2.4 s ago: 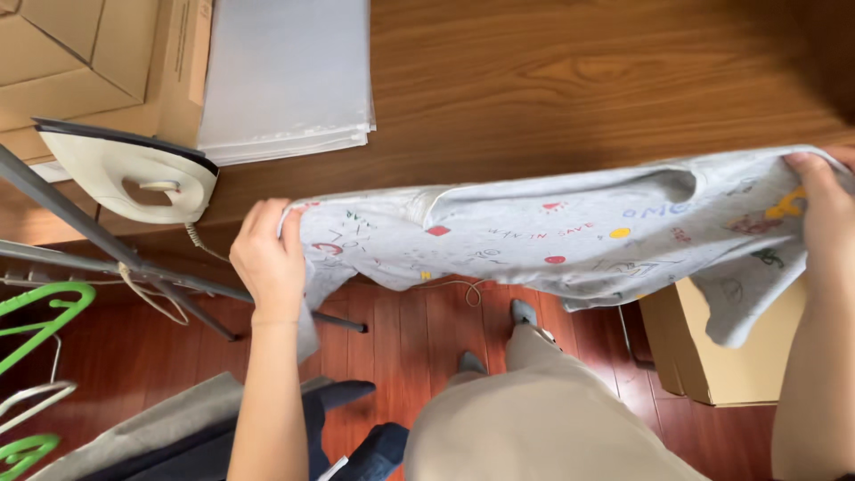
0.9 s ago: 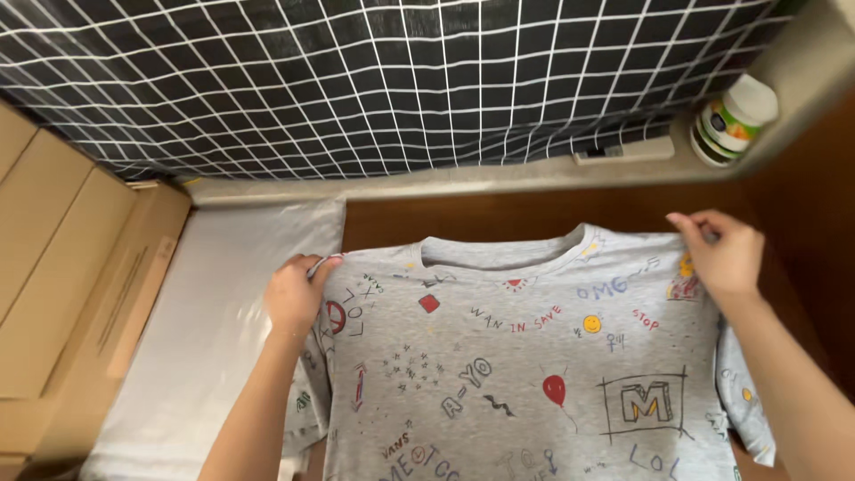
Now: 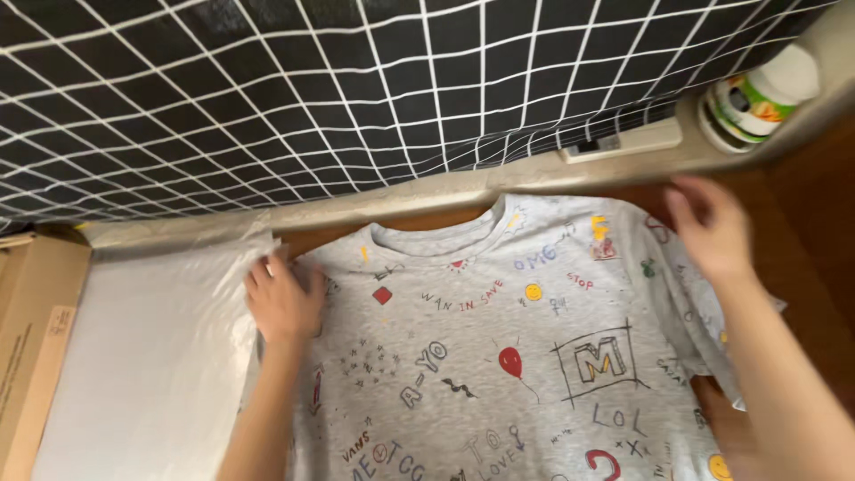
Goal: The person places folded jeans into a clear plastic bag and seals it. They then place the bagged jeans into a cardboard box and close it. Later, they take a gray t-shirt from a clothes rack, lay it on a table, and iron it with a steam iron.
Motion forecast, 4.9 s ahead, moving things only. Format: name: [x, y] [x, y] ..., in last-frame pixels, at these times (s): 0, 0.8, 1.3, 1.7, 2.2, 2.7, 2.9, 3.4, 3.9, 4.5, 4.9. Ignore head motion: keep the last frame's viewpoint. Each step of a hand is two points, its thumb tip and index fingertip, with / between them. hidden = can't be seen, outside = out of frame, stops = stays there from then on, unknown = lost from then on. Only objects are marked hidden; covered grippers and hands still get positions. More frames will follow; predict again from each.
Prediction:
gray doodle-print t-shirt: [481, 421] [497, 423] [487, 419] [487, 419] [467, 426] [478, 424] [472, 440] [472, 440] [475, 449] [476, 460] [478, 468]
left hand: [315, 271]/[283, 252] [477, 369]/[456, 330] [470, 374]/[453, 338] [302, 453]/[256, 448] [150, 419]/[152, 414] [149, 382]/[149, 376] [144, 388]/[122, 382] outside outside outside outside
right hand: [673, 194]/[675, 180] [816, 287]/[831, 256] [674, 326]/[693, 288] [603, 394]/[608, 378] outside/[447, 476] outside outside outside outside outside outside

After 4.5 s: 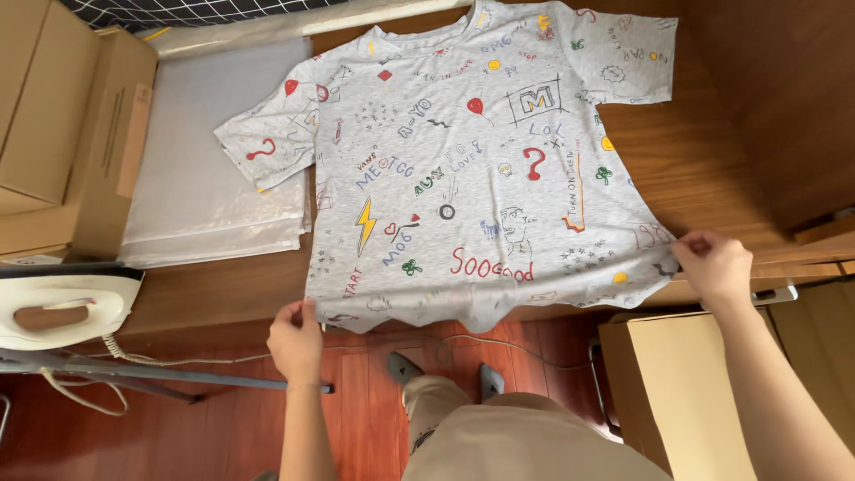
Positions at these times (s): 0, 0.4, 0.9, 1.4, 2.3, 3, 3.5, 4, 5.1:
white steam iron: [60, 307] [60, 307] [60, 307] [60, 307] [60, 307] [60, 307] [60, 307] [60, 307] [181, 140]
left hand: [307, 301]/[309, 307] [321, 304]/[319, 313] [327, 266]/[328, 276] [308, 266]/[312, 276] [324, 287]/[314, 294] [388, 234]/[366, 211] [191, 290]/[179, 283] [74, 296]/[32, 314] [170, 105]/[183, 140]
right hand: [680, 248]/[679, 247] [677, 247]/[674, 248] [639, 206]/[634, 209] [659, 201]/[656, 202] [666, 231]/[681, 224] [583, 185]/[596, 161] [460, 172]/[459, 150] [341, 178]/[335, 159] [355, 119]/[356, 96]

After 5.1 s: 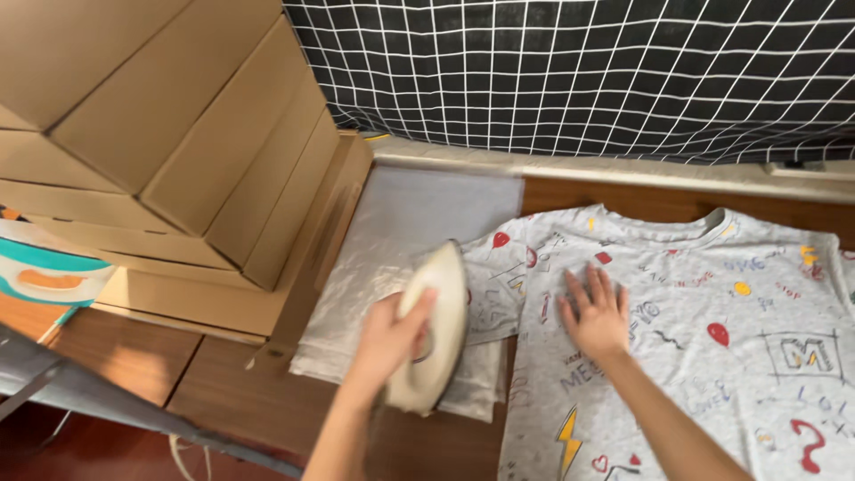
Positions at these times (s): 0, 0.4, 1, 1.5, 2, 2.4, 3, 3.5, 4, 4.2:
white steam iron: [430, 327] [502, 296] [457, 302] [403, 309] [445, 298] [458, 306] [478, 281] [477, 301] [497, 428] [553, 463]
left hand: [435, 293]/[429, 325] [530, 255]/[518, 282] [465, 252]/[445, 268] [406, 273]/[405, 300] [451, 260]/[446, 269] [418, 297]/[425, 258] [420, 304]/[428, 270] [419, 302]/[427, 271] [416, 305]/[423, 276] [416, 306]/[422, 277]
right hand: [561, 301]/[566, 276] [562, 299]/[567, 272] [564, 297]/[568, 271] [563, 297]/[571, 272] [437, 333]/[449, 284] [455, 317]/[461, 287] [478, 278]/[488, 270] [477, 299]/[487, 287] [512, 422]/[516, 407] [573, 456]/[574, 438]

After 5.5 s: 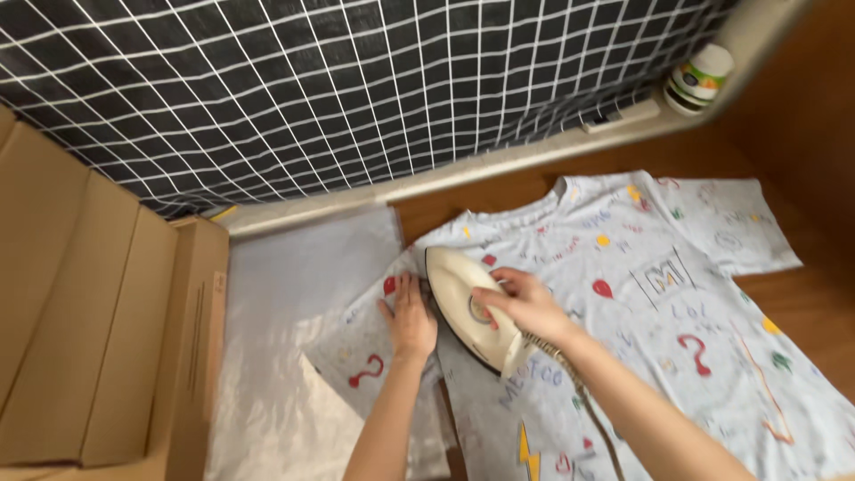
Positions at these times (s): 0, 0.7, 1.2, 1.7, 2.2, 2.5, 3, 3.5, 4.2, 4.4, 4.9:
white steam iron: [473, 307] [474, 285] [553, 269] [643, 239] [671, 232] [662, 237] [662, 237] [659, 240] [534, 279] [488, 291] [473, 299]
left hand: [423, 301]/[415, 277] [421, 303]/[416, 272] [421, 301]/[415, 272] [419, 306]/[414, 275] [422, 305]/[414, 274] [541, 334]/[511, 304] [598, 269]/[581, 248] [697, 218]/[667, 218] [542, 253]/[523, 254] [488, 269]/[476, 272] [467, 273]/[460, 277]
right hand: [478, 296]/[478, 290] [471, 273]/[483, 261] [563, 254]/[571, 247] [652, 220]/[657, 214] [701, 197]/[697, 209] [705, 240]/[693, 224] [693, 245]/[685, 225] [693, 254]/[681, 236] [691, 250]/[678, 233] stops

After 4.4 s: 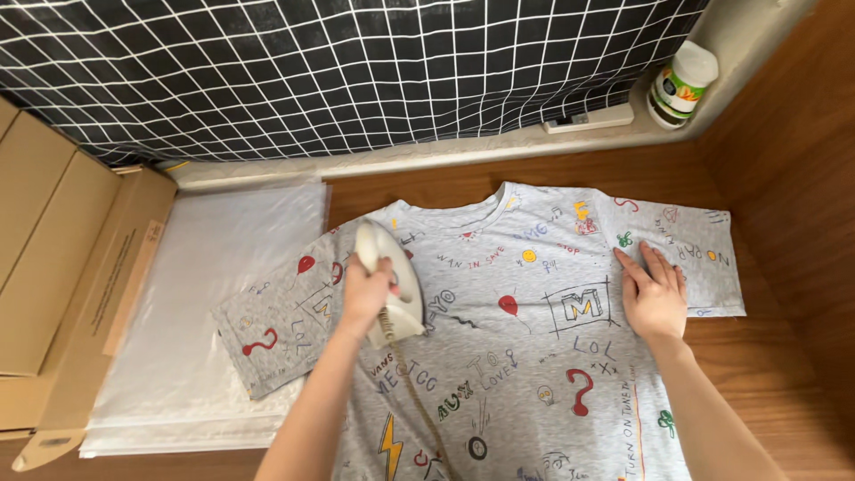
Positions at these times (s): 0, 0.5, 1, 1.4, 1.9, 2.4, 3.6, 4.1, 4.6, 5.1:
white steam iron: [387, 281] [364, 286] [342, 286] [346, 294] [469, 326] [687, 317] [644, 239] [712, 242] [701, 242] [677, 247]
left hand: [385, 258]/[379, 259] [360, 259]/[355, 262] [332, 332]/[322, 320] [333, 428]/[320, 404] [321, 426]/[322, 400] [315, 399]/[310, 384] [579, 230]/[566, 204] [572, 236]/[560, 204] [589, 228]/[569, 206] [758, 219]/[730, 239]
right hand: [626, 273]/[617, 254] [626, 270]/[617, 251] [372, 286]/[380, 256] [340, 290]/[358, 270] [468, 323]/[490, 294] [718, 309]/[711, 289] [652, 239]/[650, 218] [717, 236]/[733, 219] [705, 231]/[720, 221] [706, 267]/[710, 253]

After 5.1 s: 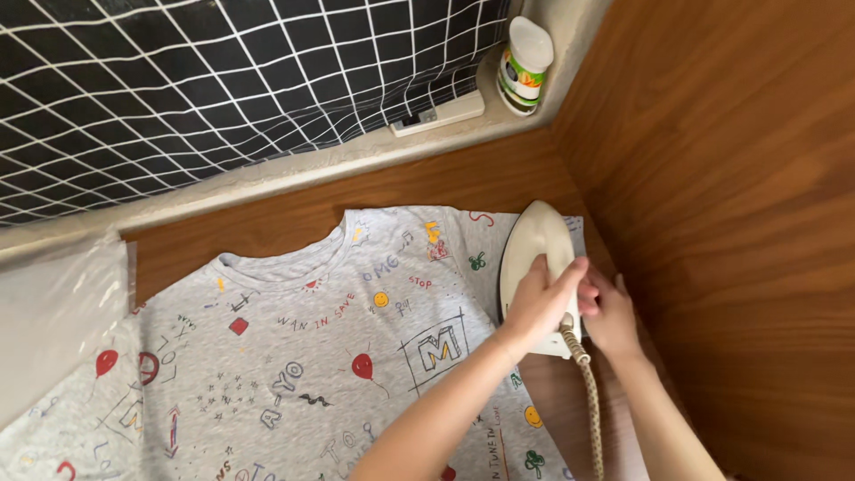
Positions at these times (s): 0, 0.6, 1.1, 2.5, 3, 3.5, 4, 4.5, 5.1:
white steam iron: [538, 278] [476, 269] [440, 338] outside outside [396, 432] [506, 417] [504, 416] [488, 417]
left hand: [601, 261]/[584, 270] [508, 242]/[499, 257] [453, 320]/[452, 318] outside outside/[165, 459] outside/[163, 459] outside/[157, 459] [358, 425]/[352, 397] [522, 394]/[515, 395]
right hand: [572, 287]/[576, 266] [578, 289]/[580, 260] [562, 282]/[564, 254] outside outside/[238, 457] [374, 442]/[404, 402] [513, 413]/[522, 441] [554, 381]/[540, 363] [532, 370]/[518, 353]

